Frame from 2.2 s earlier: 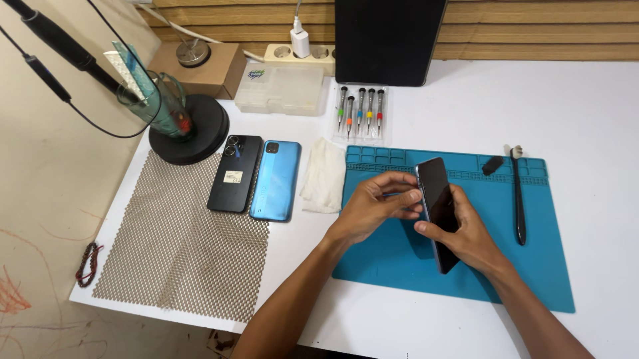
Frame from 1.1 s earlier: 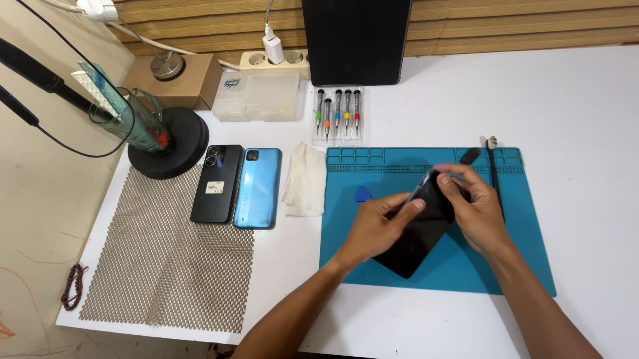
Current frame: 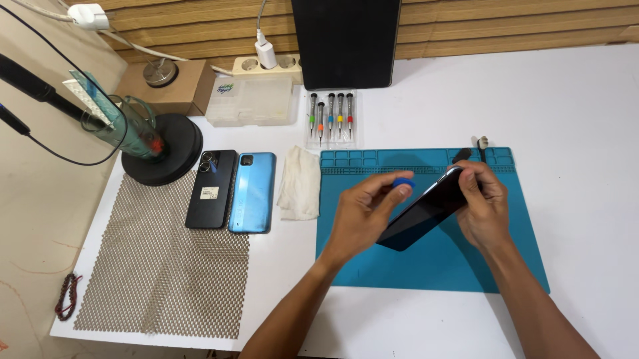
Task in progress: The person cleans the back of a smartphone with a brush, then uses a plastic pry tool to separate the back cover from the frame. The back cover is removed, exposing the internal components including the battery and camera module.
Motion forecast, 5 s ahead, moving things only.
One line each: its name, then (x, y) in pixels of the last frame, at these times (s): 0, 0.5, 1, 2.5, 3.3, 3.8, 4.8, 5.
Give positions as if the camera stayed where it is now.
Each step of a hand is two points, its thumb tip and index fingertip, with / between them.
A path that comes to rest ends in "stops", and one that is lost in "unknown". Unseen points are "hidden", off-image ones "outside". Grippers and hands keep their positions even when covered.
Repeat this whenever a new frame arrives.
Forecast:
blue plastic pry pick: (402, 184) (414, 187) (414, 187) (410, 185) (400, 182) (399, 183) (388, 179) (394, 188)
left hand: (407, 191)/(412, 175) (420, 195)/(419, 182) (419, 194)/(417, 182) (415, 194)/(414, 184) (408, 188)/(407, 181) (408, 189)/(407, 183) (379, 181)/(398, 174) (397, 201)/(395, 172)
right hand: (466, 173)/(452, 172) (455, 183)/(445, 178) (448, 188)/(447, 180) (444, 181)/(442, 177) (435, 174)/(439, 175) (433, 176)/(438, 177) (457, 176)/(458, 177) (457, 178)/(456, 179)

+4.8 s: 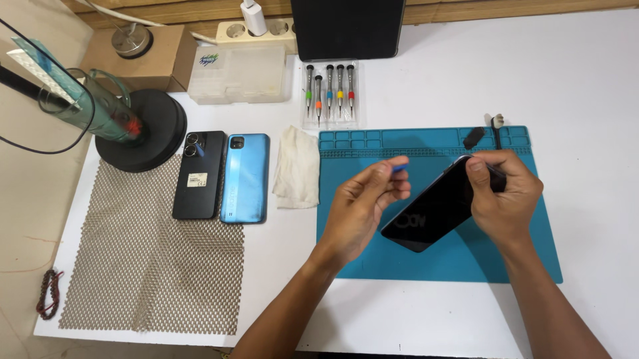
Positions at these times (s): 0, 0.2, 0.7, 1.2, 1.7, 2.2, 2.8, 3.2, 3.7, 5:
black smartphone: (437, 206) (437, 206) (436, 209) (434, 209) (435, 210) (434, 210) (428, 212) (430, 212) (430, 214) (429, 225)
blue plastic pry pick: (399, 169) (406, 179) (415, 182) (415, 179) (417, 181) (414, 179) (402, 175) (412, 177) (414, 180) (387, 190)
left hand: (386, 168)/(407, 161) (407, 191)/(404, 158) (419, 185)/(424, 177) (419, 185)/(419, 177) (418, 185)/(418, 177) (415, 183)/(415, 175) (404, 184)/(400, 154) (419, 185)/(421, 167) (421, 184)/(420, 171) (421, 185)/(419, 191)
right hand: (470, 161)/(470, 162) (470, 163)/(467, 163) (459, 168)/(456, 168) (454, 168)/(454, 166) (448, 167)/(455, 168) (443, 172)/(451, 173) (450, 170)/(449, 169) (447, 171)/(447, 171) (443, 171)/(445, 171) (435, 177)/(437, 176)

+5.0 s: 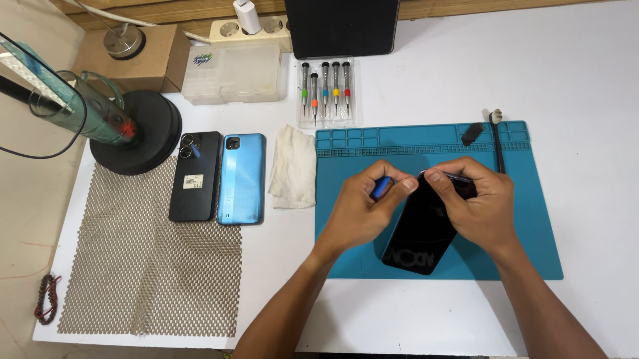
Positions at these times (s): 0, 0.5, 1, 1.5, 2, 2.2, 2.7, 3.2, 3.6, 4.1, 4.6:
black smartphone: (424, 221) (421, 222) (412, 221) (414, 218) (413, 220) (417, 217) (439, 205) (437, 209) stops
blue plastic pry pick: (381, 187) (372, 181) (363, 176) (331, 154) (359, 160) (373, 163) (412, 172) (421, 182) (414, 180) stops
small SIM card tray: hidden (402, 179) (391, 179) (359, 151) (360, 141) stops
left hand: (415, 182)/(413, 188) (396, 172)/(393, 183) (387, 171)/(380, 182) (352, 147)/(347, 158) (352, 139)/(343, 144) (355, 131)/(345, 142) (418, 178)/(424, 166) (424, 184)/(432, 173) (421, 187)/(421, 178) stops
right hand: (429, 174)/(431, 173) (419, 169)/(420, 169) (407, 165)/(405, 171) (409, 162)/(408, 175) (408, 162)/(407, 175) (416, 160)/(411, 170) (466, 151)/(458, 157) (459, 160)/(453, 163) (456, 162)/(452, 162) (450, 160)/(450, 162) (449, 162)/(447, 165)

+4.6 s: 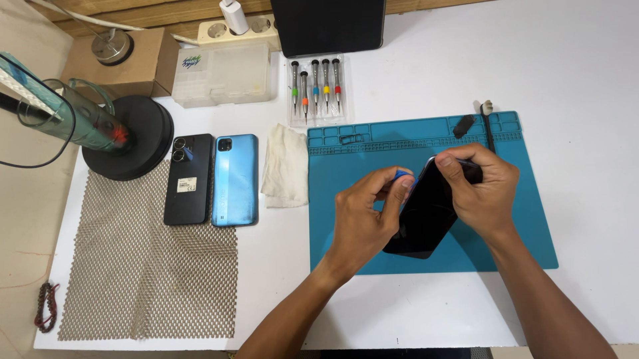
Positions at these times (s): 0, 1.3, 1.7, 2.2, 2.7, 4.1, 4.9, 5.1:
black smartphone: (428, 207) (430, 202) (433, 201) (440, 183) (441, 178) (411, 176) (420, 189) (424, 190)
blue plastic pry pick: (403, 176) hidden hidden hidden hidden (343, 171) (382, 188) (385, 184)
left hand: (411, 181)/(411, 173) (407, 184)/(401, 178) (405, 197)/(397, 192) (389, 204)/(387, 202) (370, 195)/(381, 179) (351, 170)/(349, 162) (383, 182)/(388, 173) (383, 179)/(388, 168)
right hand: (440, 157)/(438, 160) (436, 147)/(440, 158) (445, 145)/(447, 155) (480, 130)/(476, 146) (453, 165)/(467, 153) (423, 192)/(434, 183) (448, 186)/(389, 170) (456, 177)/(390, 169)

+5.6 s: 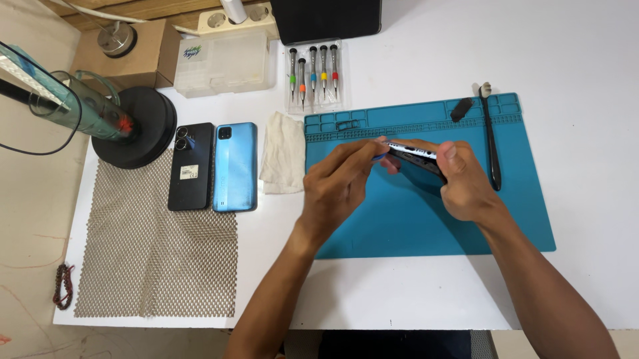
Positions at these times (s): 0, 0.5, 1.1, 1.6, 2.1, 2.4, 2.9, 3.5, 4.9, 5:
black smartphone: (419, 168) (431, 169) (436, 167) (416, 167) (414, 172) (415, 171) (406, 170) (401, 170) (429, 143) (425, 139)
blue plastic pry pick: (380, 156) (383, 148) (393, 149) (376, 156) (388, 164) (386, 162) (378, 159) (371, 154) (334, 162) (334, 161)
left hand: (376, 156)/(383, 141) (388, 150)/(394, 138) (401, 151)/(401, 138) (381, 156)/(376, 147) (395, 160)/(393, 150) (395, 156)/(392, 147) (385, 156)/(380, 147) (379, 151)/(375, 142) (343, 159)/(333, 146) (346, 150)/(331, 140)
right hand: (446, 140)/(417, 165) (466, 141)/(425, 151) (495, 131)/(420, 146) (438, 136)/(410, 148) (408, 135)/(408, 154) (403, 132)/(410, 151) (391, 133)/(399, 151) (382, 127)/(395, 148) (490, 80)/(473, 127) (488, 87)/(461, 123)

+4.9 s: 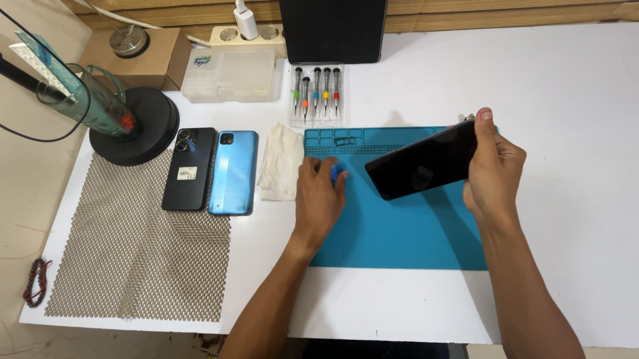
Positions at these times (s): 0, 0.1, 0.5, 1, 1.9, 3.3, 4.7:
black smartphone: (427, 163) (424, 159) (392, 155) (383, 154) (387, 167) (358, 163) (367, 193)
phone back cover: hidden hidden hidden hidden (413, 162) (420, 166) (443, 156)
left hand: (345, 171)/(336, 158) (349, 162)/(335, 152) (393, 170)/(364, 140) (398, 184)/(372, 141) (395, 192)/(371, 147) (328, 146)/(364, 147) (364, 208)/(372, 171)
right hand: (486, 111)/(469, 152) (485, 117)/(458, 147) (423, 177)/(414, 163) (404, 194)/(398, 164) (446, 174)/(420, 172) (442, 181)/(434, 171) (386, 229)/(409, 154)

